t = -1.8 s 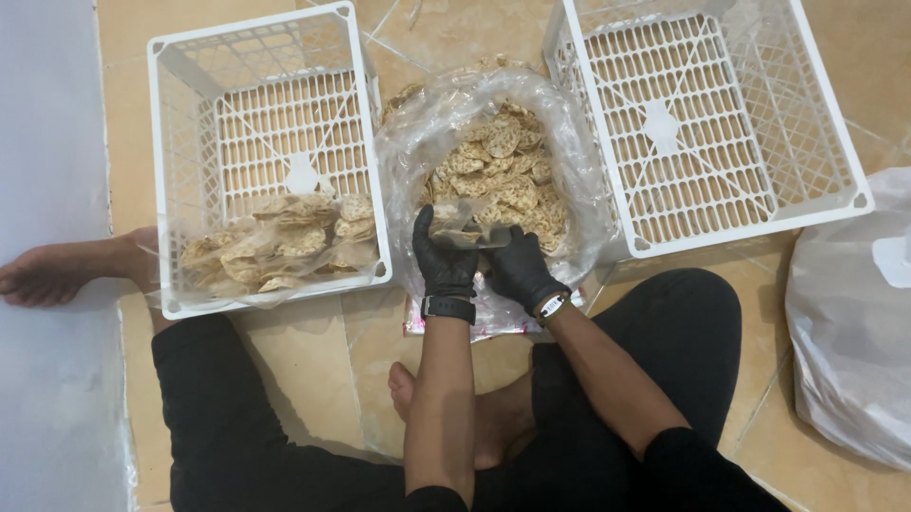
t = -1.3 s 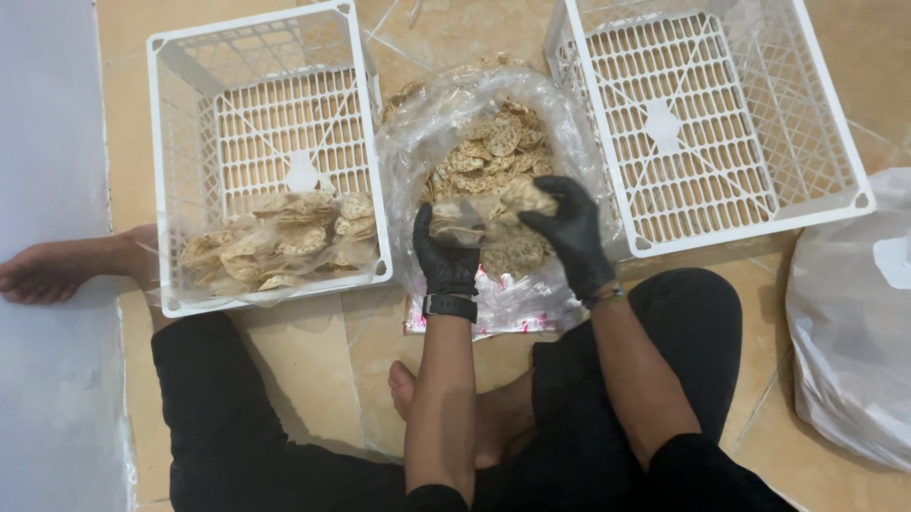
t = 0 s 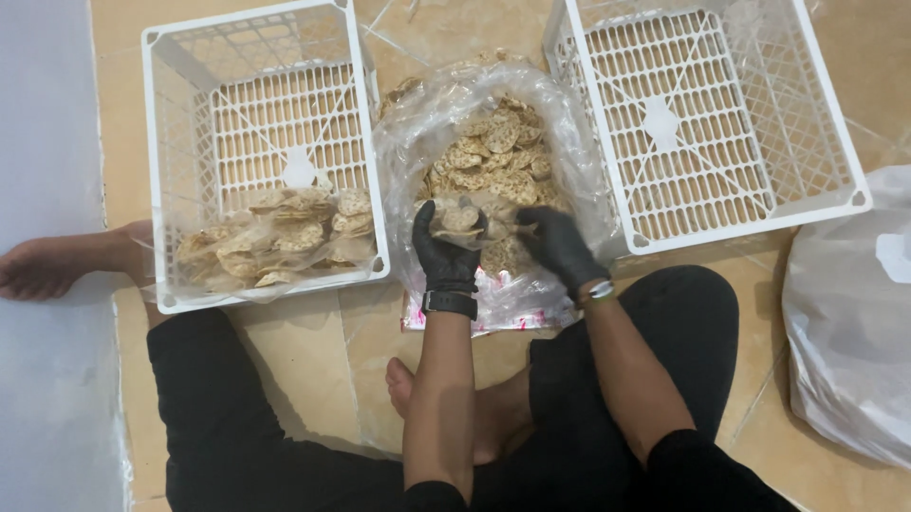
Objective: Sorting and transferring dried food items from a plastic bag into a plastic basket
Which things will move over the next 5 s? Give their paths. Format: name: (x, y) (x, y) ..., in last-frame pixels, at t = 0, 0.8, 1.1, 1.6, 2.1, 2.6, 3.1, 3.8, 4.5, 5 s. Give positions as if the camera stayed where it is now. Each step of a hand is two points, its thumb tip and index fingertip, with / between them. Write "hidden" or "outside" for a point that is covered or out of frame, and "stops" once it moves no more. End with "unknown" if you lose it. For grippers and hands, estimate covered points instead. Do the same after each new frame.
few round tan chips: hidden (546, 202) (501, 219) hidden hidden hidden hidden hidden hidden hidden
left hand: (430, 201)/(443, 196) (434, 202)/(446, 201) (439, 203)/(451, 201) (451, 205)/(460, 201) (449, 202)/(460, 201) (428, 201)/(446, 196) (439, 201)/(454, 199) (417, 196)/(437, 193) (420, 202)/(437, 201) (423, 203)/(441, 201)
right hand: (514, 234)/(515, 215) (543, 192)/(550, 173) (501, 223)/(512, 222) (501, 217)/(498, 220) (495, 230)/(494, 230) (529, 221)/(533, 213) (484, 243)/(492, 234) (516, 262)/(508, 203) (538, 198)/(552, 169) (515, 244)/(515, 210)

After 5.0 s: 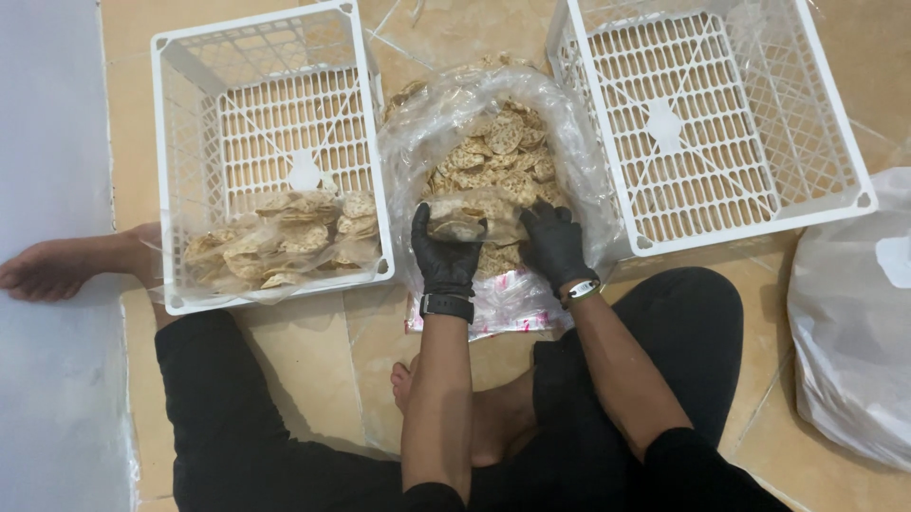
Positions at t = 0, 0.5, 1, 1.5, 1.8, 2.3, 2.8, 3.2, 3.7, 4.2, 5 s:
small clear bag filled with chips: (460, 219) (463, 220) (463, 220) (463, 220) (463, 219) (469, 221) (474, 221) (485, 225) (480, 222) (479, 223) (502, 225)
few round tan chips: hidden hidden (532, 211) (544, 210) (529, 186) (568, 217) (521, 216) hidden hidden hidden hidden
left hand: (427, 204)/(444, 203) (429, 205)/(446, 203) (429, 206)/(445, 204) (430, 204)/(446, 204) (428, 202)/(446, 202) (434, 198)/(448, 196) (436, 195)/(453, 195) (466, 190)/(476, 194) (446, 195)/(466, 192) (444, 200)/(472, 193) (473, 209)/(499, 217)
right hand: (518, 246)/(518, 211) (530, 222)/(529, 200) (524, 216)/(527, 203) (528, 208)/(532, 192) (548, 193)/(544, 182) (551, 196)/(564, 182) (541, 219)/(528, 209) (501, 229)/(513, 214) (491, 242)/(502, 232) (483, 279)/(508, 184) (489, 229)/(512, 197)

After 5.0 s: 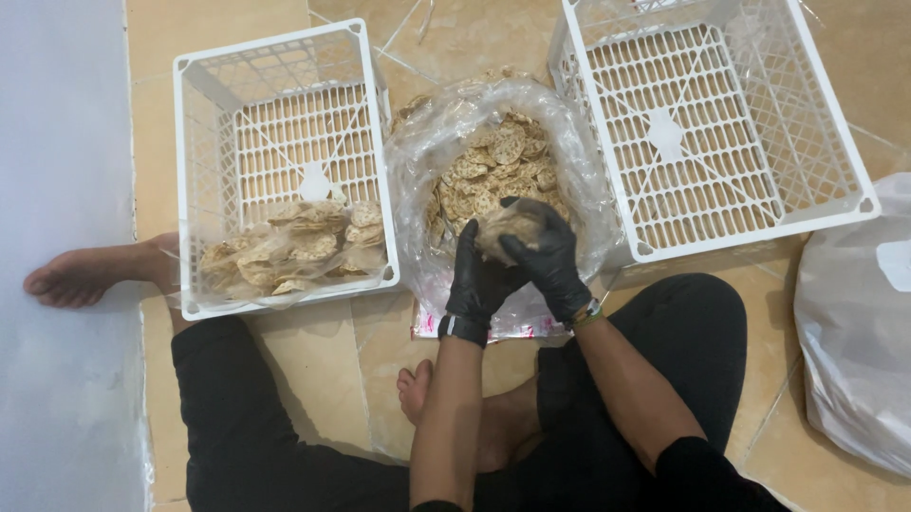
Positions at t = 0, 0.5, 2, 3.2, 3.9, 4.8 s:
small clear bag filled with chips: (507, 232) (524, 236) (503, 228) (372, 152) (328, 181) (345, 188)
left hand: (479, 216)/(504, 225) (522, 226)/(498, 198) (483, 219)/(483, 207) (379, 233)/(368, 205) (344, 223)/(354, 215) (362, 235)/(351, 212)
right hand: (494, 235)/(516, 205) (513, 216)/(524, 192) (481, 264)/(500, 190) (350, 173)/(384, 101) (329, 195)/(313, 154) (345, 208)/(330, 156)

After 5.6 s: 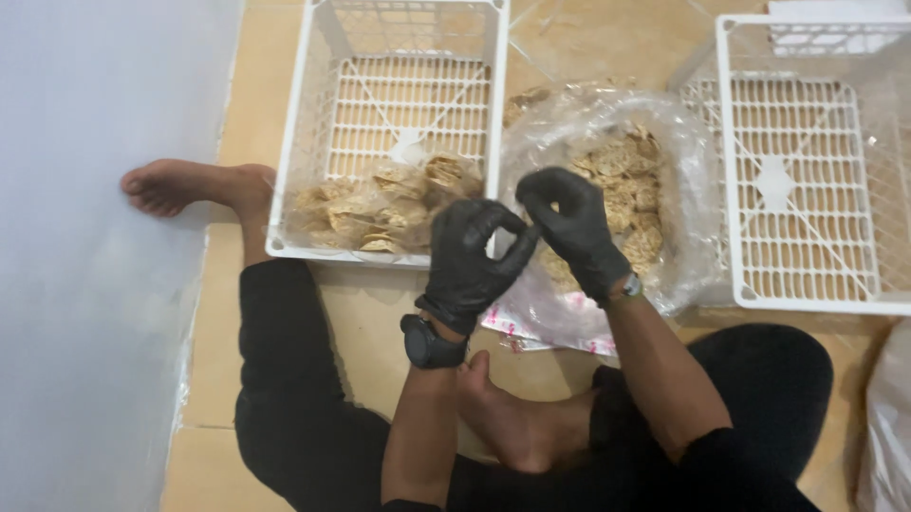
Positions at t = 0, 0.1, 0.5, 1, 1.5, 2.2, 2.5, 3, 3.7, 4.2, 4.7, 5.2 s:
left hand: (537, 234)/(524, 232) (572, 262)/(551, 262) (626, 320)/(593, 330) (645, 352)/(625, 319) (601, 306)/(592, 301) (625, 291)/(588, 291) (594, 293)/(584, 294) (594, 297)/(586, 298) (584, 292)/(577, 286) (578, 299)/(580, 261) (582, 311)/(581, 298) (577, 312)/(581, 299)
right hand: (521, 198)/(523, 180) (548, 252)/(538, 242) (587, 309)/(577, 273) (633, 251)/(628, 234) (626, 320)/(625, 320) (608, 291)/(601, 286) (591, 307)/(590, 298) (598, 314)/(600, 316) (602, 318)/(599, 296) (600, 307)/(604, 304) (618, 307)/(616, 296) (611, 297)/(620, 295)

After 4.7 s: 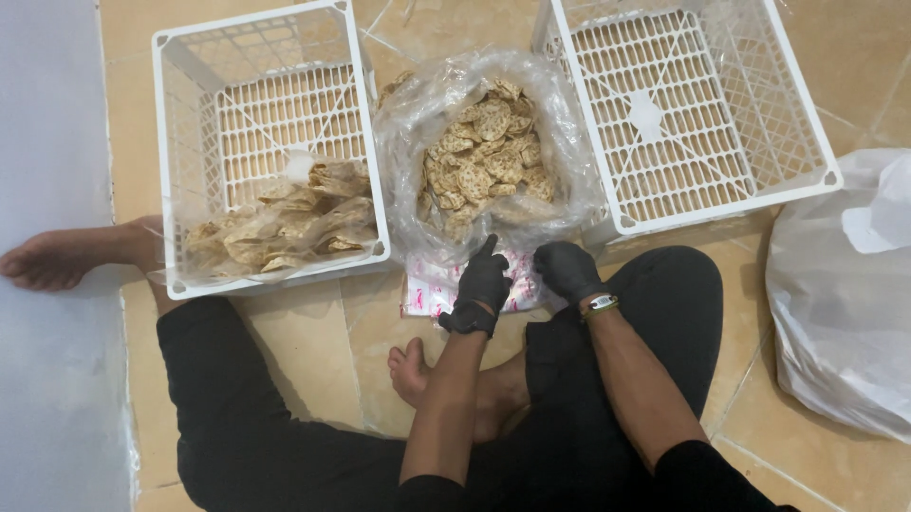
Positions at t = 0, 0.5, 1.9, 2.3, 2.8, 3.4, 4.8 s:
small clear plastic bag: hidden (537, 274) (547, 256) (527, 232) (496, 225) (486, 206) (503, 217)
left hand: (508, 282)/(505, 270) (504, 283)/(505, 270) (499, 280)/(502, 269) (533, 274)/(507, 245) (492, 222)/(488, 211) (452, 210)/(448, 198) (480, 214)/(485, 218)
right hand: (538, 269)/(536, 259) (531, 262)/(541, 258) (564, 204)/(580, 210) (532, 233)/(544, 199) (523, 219)/(528, 185) (511, 221)/(511, 212) (522, 209)/(515, 221)

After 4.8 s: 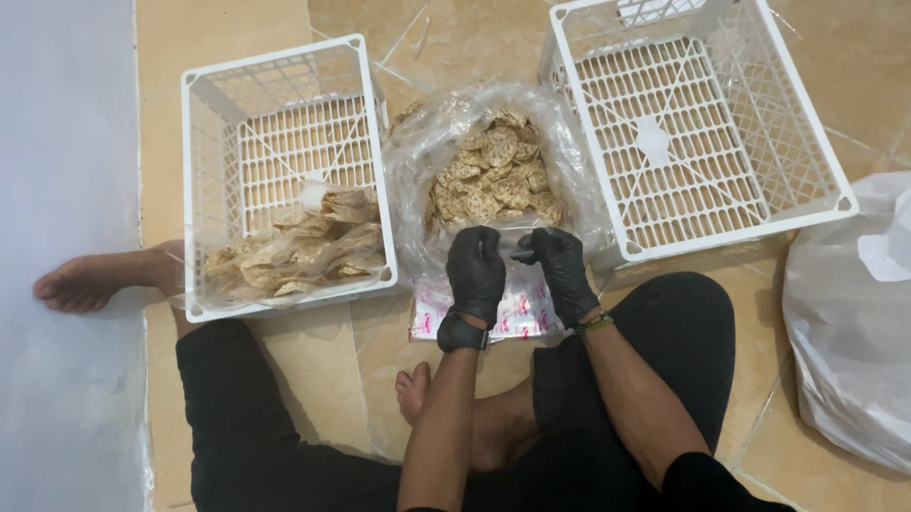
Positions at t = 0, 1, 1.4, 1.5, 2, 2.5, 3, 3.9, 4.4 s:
small clear plastic bag: (512, 236) (514, 233) (523, 233) (522, 233) (518, 233) (523, 232) (524, 230) (485, 245) (469, 226)
left hand: (489, 233)/(495, 237) (501, 240)/(504, 225) (509, 228)/(504, 229) (508, 227)/(503, 229) (514, 232)/(509, 239) (525, 253)/(520, 249) (541, 255)/(532, 258) (483, 219)/(485, 222) (440, 202)/(462, 207)
right hand: (531, 228)/(524, 239) (525, 233)/(540, 228) (544, 227)/(553, 252) (536, 229)/(542, 263) (534, 245)/(519, 237) (561, 225)/(542, 210) (568, 206)/(545, 203) (458, 305)/(470, 245) (506, 163)/(504, 155)

